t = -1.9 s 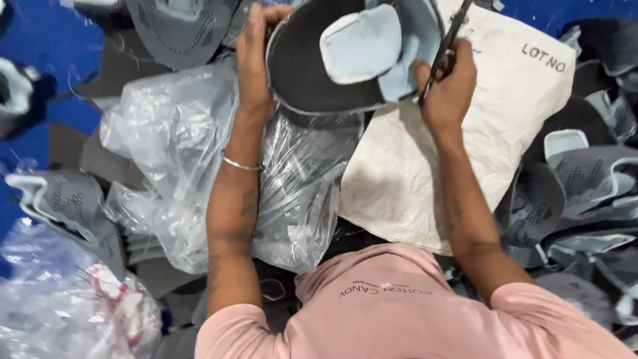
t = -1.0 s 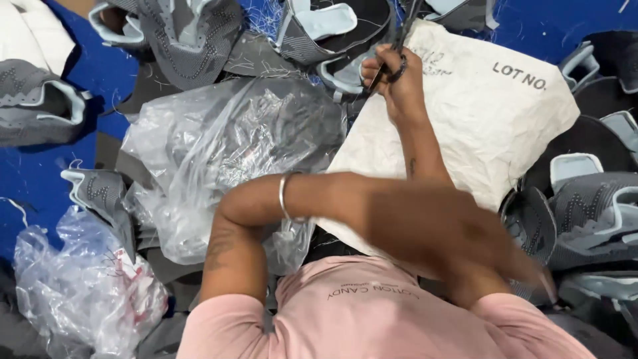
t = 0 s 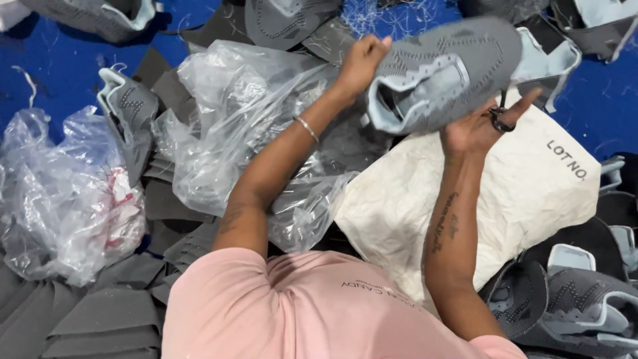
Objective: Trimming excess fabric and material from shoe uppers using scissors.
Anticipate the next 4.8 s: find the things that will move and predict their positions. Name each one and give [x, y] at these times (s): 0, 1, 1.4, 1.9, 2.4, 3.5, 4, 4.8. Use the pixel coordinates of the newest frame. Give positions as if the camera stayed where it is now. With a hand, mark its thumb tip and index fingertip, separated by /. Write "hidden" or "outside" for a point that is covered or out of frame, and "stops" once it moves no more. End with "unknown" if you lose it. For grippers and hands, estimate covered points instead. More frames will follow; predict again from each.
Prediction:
black-handled scissors: [501, 108] [479, 95] [477, 96] [482, 98] [477, 94] [500, 104] [486, 124] [455, 161]
grey shoe upper with pale blue lining: [363, 25] [283, 20] hidden hidden hidden hidden hidden hidden
grey shoe upper with pale blue lining: [444, 78] [431, 96] [429, 99] [428, 103] [417, 94] [428, 59] [416, 78] [400, 98]
grey shoe upper with pale blue lining: [287, 18] [287, 18] [287, 18] hidden hidden hidden hidden [395, 59]
left hand: [392, 44]/[382, 61] outside [286, 10]/[274, 5] unknown
right hand: [513, 94]/[497, 88] [455, 95]/[451, 88] [451, 93]/[450, 88] [454, 96]/[452, 91] [454, 95]/[450, 85] [446, 118]/[469, 103] [432, 134]/[446, 129] [416, 165]/[422, 165]

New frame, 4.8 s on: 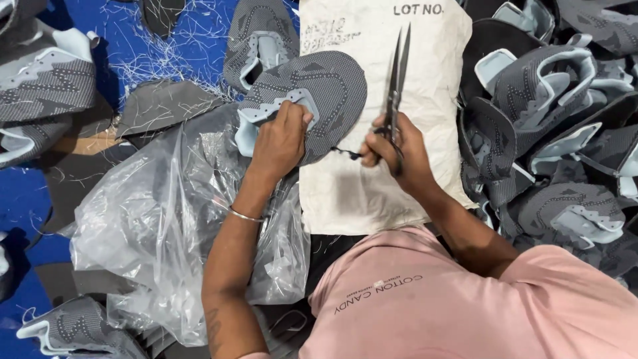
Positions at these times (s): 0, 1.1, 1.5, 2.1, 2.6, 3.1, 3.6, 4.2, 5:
black-handled scissors: [393, 105] [360, 149] [394, 102] [391, 101] [400, 138] [378, 152] [371, 154] [369, 141] [318, 108]
grey shoe upper with pale blue lining: [301, 106] [304, 108] [321, 124] [323, 119] [333, 121] [328, 119] [329, 116] [334, 109] [339, 106]
left hand: [309, 117]/[300, 119] [307, 115]/[300, 115] [326, 133]/[320, 132] [336, 120]/[330, 102] [341, 108]/[333, 103] [332, 108]/[325, 105] unknown
right hand: [368, 139]/[372, 131] [371, 174]/[360, 171] [377, 134]/[384, 130] [378, 131]/[378, 127] [399, 153]/[389, 145] [403, 150]/[372, 168] [391, 165]/[367, 171] [370, 167]/[359, 152] [327, 146]/[324, 129]

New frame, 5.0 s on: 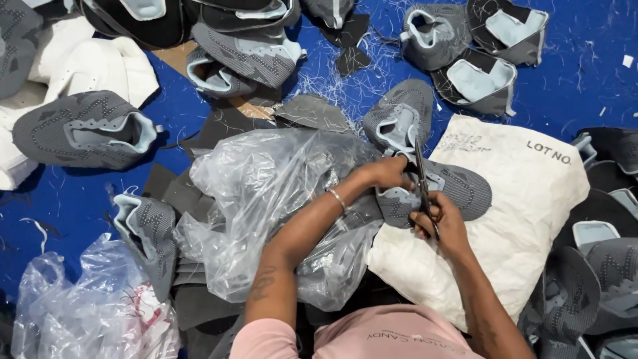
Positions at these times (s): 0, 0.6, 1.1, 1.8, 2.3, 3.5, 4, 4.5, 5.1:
black-handled scissors: [423, 182] [426, 184] [423, 182] [441, 186] [432, 180] [453, 187] [455, 189] [461, 185] [414, 198]
grey shoe upper with pale blue lining: [434, 193] [436, 186] [434, 169] [432, 135] [418, 133] [413, 162] [408, 187] [411, 187] [427, 130]
left hand: [411, 185]/[409, 170] [416, 182]/[421, 169] [414, 149]/[424, 142] [382, 136]/[393, 124] [383, 138]/[392, 125] [392, 138]/[399, 143] [394, 143]/[400, 150] [394, 142]/[396, 150] [385, 132]/[393, 125]
right hand: [415, 214]/[418, 200] [414, 212]/[420, 198] [408, 207]/[421, 184] [428, 209]/[448, 191] [435, 201]/[441, 179] [467, 210]/[468, 186] [475, 209]/[470, 186] [478, 195]/[471, 180] [413, 232]/[408, 213]

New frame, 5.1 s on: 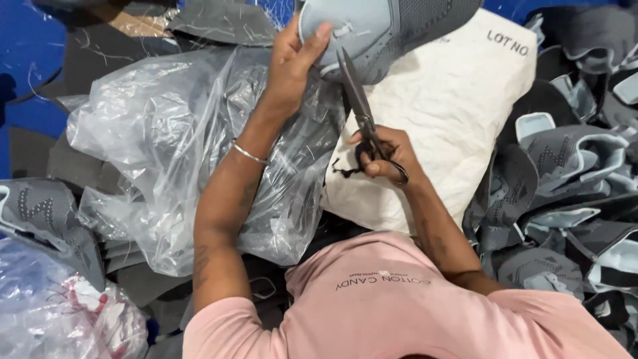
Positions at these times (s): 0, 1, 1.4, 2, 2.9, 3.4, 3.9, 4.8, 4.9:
black-handled scissors: [365, 122] [381, 97] [380, 82] [399, 99] [440, 102] [438, 58] [423, 66] [405, 75] [411, 75]
grey shoe upper with pale blue lining: [379, 28] [356, 25] [351, 27] [357, 30] [413, 44] [383, 53] [342, 28] stops
left hand: [326, 33]/[334, 21] [315, 31]/[331, 16] [330, 45]/[346, 20] [333, 44]/[347, 16] [360, 74]/[344, 33] [357, 72]/[331, 51] [328, 41]/[323, 1] [331, 45]/[328, 5] [332, 47]/[332, 6]
right hand: [368, 163]/[357, 139] [358, 126]/[385, 106] [366, 107]/[388, 89] [386, 102]/[401, 92] [422, 72]/[423, 48] [403, 66]/[403, 30] [395, 73]/[422, 59] [409, 91]/[418, 69] [418, 89]/[424, 63]

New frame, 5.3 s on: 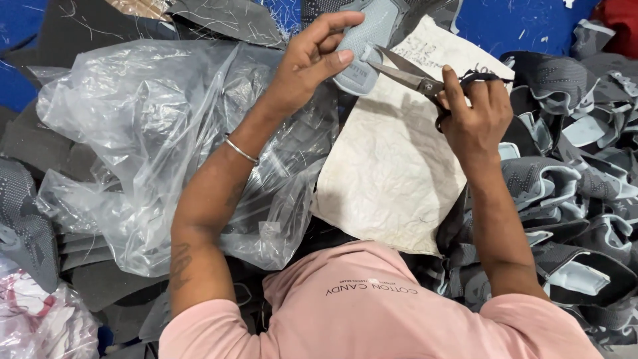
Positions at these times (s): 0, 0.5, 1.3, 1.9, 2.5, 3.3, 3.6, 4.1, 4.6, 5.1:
black-handled scissors: [429, 87] [407, 91] [420, 99] [410, 99] [408, 97] [413, 109] [453, 57] [432, 39] [392, 41] [425, 35]
grey shoe upper with pale blue lining: [377, 32] [398, 40] [382, 31] [377, 31] [382, 34] [355, 32] [405, 43] [379, 46] [363, 22] [335, 34]
left hand: [351, 57]/[361, 18] [356, 66]/[372, 33] [348, 51]/[360, 20] [352, 52]/[363, 22] [350, 53]/[362, 22] [346, 47]/[354, 17] [357, 64]/[370, 31] [336, 68]/[348, 39] [355, 86]/[350, 22] [266, 48]/[275, 25]
right hand: [445, 94]/[447, 71] [405, 103]/[418, 76] [412, 110]/[424, 89] [404, 115]/[422, 87] [413, 109]/[423, 86] [402, 104]/[416, 103] [410, 70]/[438, 37] [401, 50]/[398, 19] [366, 56]/[366, 27] [409, 34]/[406, 18]

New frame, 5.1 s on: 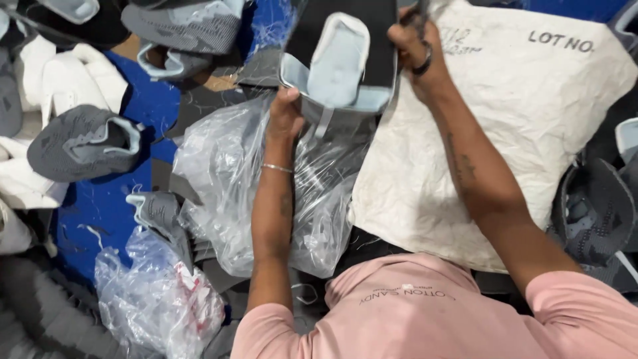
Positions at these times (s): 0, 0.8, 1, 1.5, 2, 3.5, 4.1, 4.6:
black-handled scissors: [421, 25] [451, 83] [487, 116] [445, 190] [444, 188] [424, 163] [417, 169] [419, 163]
grey shoe upper with pale blue lining: [339, 60] [365, 107] [407, 120] [406, 126] stops
left hand: [293, 90]/[302, 69] [322, 83]/[312, 71] [403, 127]/[400, 111] [410, 141]/[403, 136] [400, 145]/[399, 139] [390, 126]/[391, 122] [378, 129]/[384, 123] [390, 127]/[392, 121]
right hand: [397, 33]/[397, 19] [423, 105]/[433, 85] [451, 146]/[465, 134] [457, 203]/[441, 211] [467, 201]/[442, 213] [441, 168]/[422, 185] [440, 176]/[418, 192] [442, 166]/[417, 185]

